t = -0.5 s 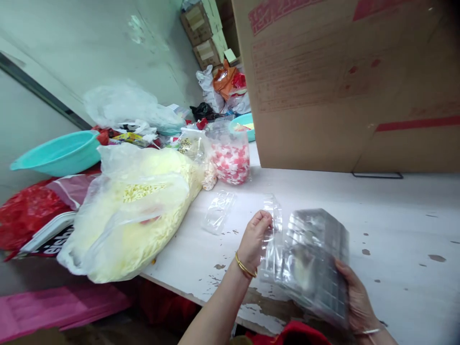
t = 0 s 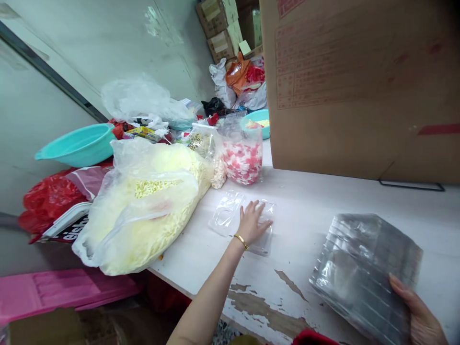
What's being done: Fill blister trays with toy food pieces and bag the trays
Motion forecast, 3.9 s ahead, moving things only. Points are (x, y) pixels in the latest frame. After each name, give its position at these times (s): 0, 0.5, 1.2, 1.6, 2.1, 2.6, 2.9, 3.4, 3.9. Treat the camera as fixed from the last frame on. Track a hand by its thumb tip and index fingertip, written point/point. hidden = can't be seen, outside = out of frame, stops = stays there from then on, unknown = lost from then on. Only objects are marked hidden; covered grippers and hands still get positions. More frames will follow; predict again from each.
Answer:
stack of clear blister trays: (367, 276) (337, 275) (348, 277) (375, 286) (365, 274) (384, 287) outside (413, 287) outside
clear blister tray: (259, 228) (242, 214) stops
clear blister tray: hidden hidden hidden (303, 241) (278, 218) stops
clear blister tray: hidden hidden hidden hidden hidden (348, 254) (337, 237) (323, 222) (323, 222)
left hand: (269, 222)/(263, 206) (254, 221)/(256, 206) (341, 246)/(324, 251) (305, 210)/(302, 217) (325, 230)/(326, 234) (368, 233)/(351, 241) (325, 206)/(321, 209) (413, 253)/(402, 260) outside/(439, 248)
right hand: (382, 280)/(379, 279) (347, 269)/(338, 269) (355, 268)/(345, 257) (399, 284)/(389, 280) (369, 265)/(365, 253) (408, 282)/(393, 280) outside (419, 280)/(401, 259) outside

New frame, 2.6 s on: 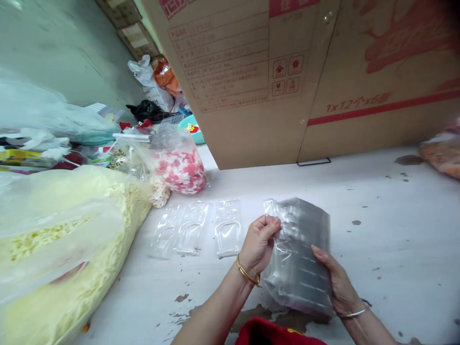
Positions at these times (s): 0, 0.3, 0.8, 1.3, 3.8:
stack of clear blister trays: (302, 257) (354, 255) (313, 252) (358, 257) hidden
clear blister tray: (275, 241) (273, 224) (263, 214) stops
clear blister tray: hidden hidden hidden (334, 236) (302, 200)
left hand: (280, 220)/(274, 229) (259, 201)/(258, 204) (307, 227)/(304, 233) (328, 203)/(322, 215) (319, 184)/(318, 188)
right hand: (313, 246)/(307, 249) (367, 251)/(366, 248) (316, 244)/(310, 228) (376, 250)/(364, 248) unknown

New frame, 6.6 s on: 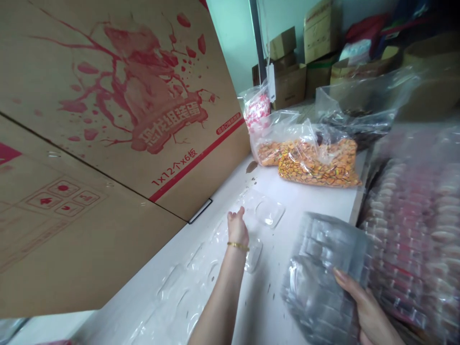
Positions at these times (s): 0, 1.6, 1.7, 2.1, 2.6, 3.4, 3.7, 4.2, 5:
stack of clear blister trays: (328, 278) (342, 265) (338, 265) (353, 300) outside outside outside outside outside
clear blister tray: hidden hidden hidden hidden hidden (306, 241) (306, 211) stops
clear blister tray: hidden hidden hidden hidden hidden hidden hidden outside (296, 283)
left hand: (243, 208)/(238, 207) (257, 189)/(252, 191) (259, 193)/(251, 193) (282, 217)/(278, 208) (404, 340)/outside (282, 213)/(286, 220) (319, 250)/(312, 245) outside outside
right hand: (332, 271)/(328, 265) (362, 261)/(344, 262) (355, 263)/(341, 263) (362, 292)/(346, 283) outside/(362, 301) outside outside/(420, 323) outside outside

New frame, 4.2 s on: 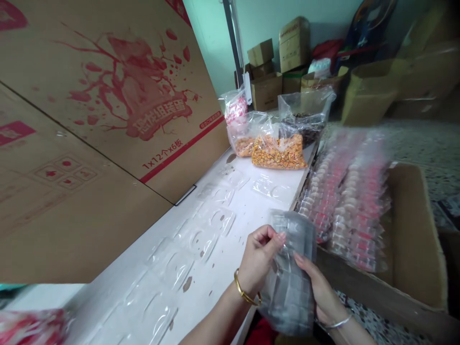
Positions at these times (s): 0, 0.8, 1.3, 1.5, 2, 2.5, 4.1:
stack of clear blister trays: (291, 272) (294, 287) (279, 308) (278, 314) (335, 286) hidden (320, 320)
clear blister tray: (279, 261) (247, 214) (247, 214) (247, 214) (247, 214) (247, 214) hidden
clear blister tray: hidden hidden hidden hidden (253, 269) (253, 241) (253, 241)
left hand: (285, 234)/(277, 245) (258, 247)/(257, 242) (276, 278)/(270, 287) (273, 279)/(266, 287) (231, 255)/(233, 259) (232, 256)/(224, 249) (205, 293)/(204, 290)
right hand: (294, 253)/(285, 250) (296, 275)/(293, 265) (275, 293)/(276, 270) (276, 292)/(274, 274) (333, 279)/(331, 273) unknown

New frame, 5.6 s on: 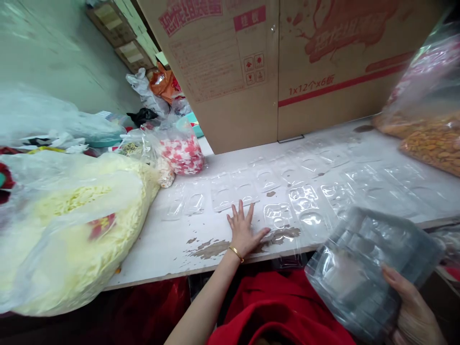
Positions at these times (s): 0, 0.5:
stack of clear blister trays: (372, 273) (372, 263)
left hand: (268, 230)/(254, 206) (261, 210)/(249, 196)
right hand: (375, 268)/(370, 267) (379, 266)/(380, 266)

